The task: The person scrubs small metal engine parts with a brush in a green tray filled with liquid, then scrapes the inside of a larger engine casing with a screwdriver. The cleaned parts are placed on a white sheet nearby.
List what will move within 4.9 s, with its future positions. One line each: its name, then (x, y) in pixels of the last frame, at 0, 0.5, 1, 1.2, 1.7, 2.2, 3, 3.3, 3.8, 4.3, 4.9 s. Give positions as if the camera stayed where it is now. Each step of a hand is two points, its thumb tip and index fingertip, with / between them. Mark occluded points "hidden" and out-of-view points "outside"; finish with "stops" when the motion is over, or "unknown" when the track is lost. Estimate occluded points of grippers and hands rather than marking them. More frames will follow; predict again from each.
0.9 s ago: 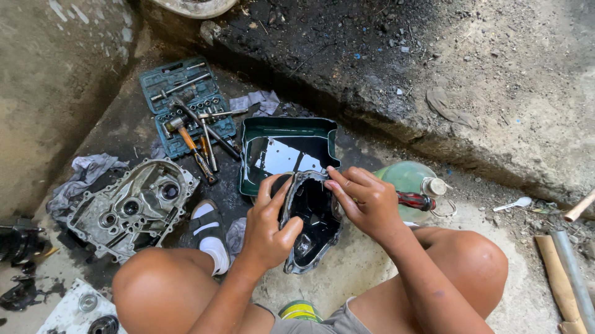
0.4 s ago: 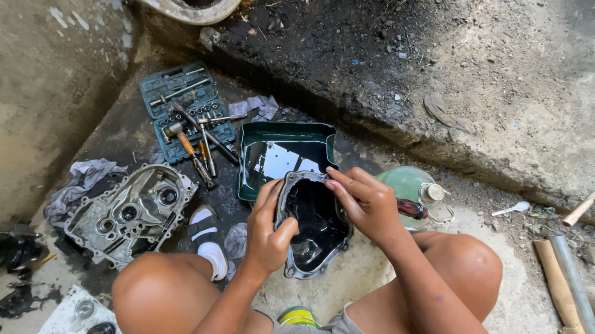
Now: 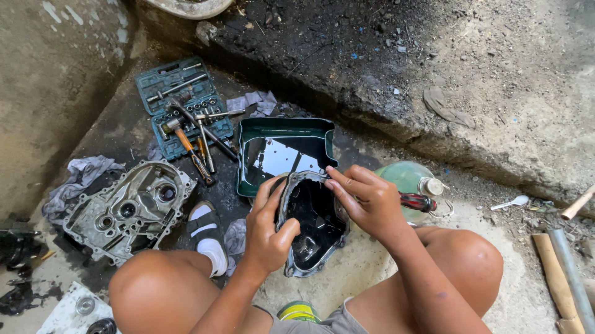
screwdriver with red and black handle: (407, 199) (401, 201) (397, 200) (395, 201) (409, 200) (398, 205) (409, 203) stops

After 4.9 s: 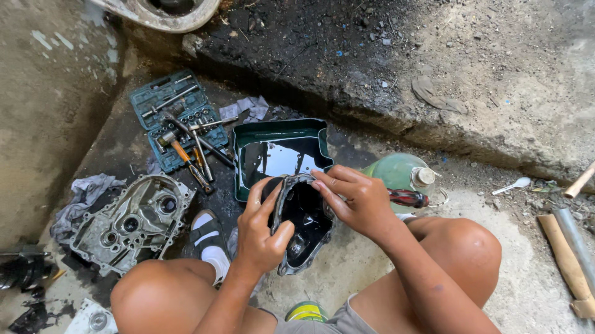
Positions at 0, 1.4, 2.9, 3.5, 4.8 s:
metal engine cover with black oily interior: (302, 223) (306, 222) (302, 225) (298, 221) (288, 225)
screwdriver with red and black handle: (397, 196) (396, 201) (394, 201) (391, 197) (351, 190)
left hand: (286, 222)/(286, 183) (296, 223)/(300, 182) (289, 227)/(293, 188) (285, 225)/(289, 186) (258, 226)/(266, 181)

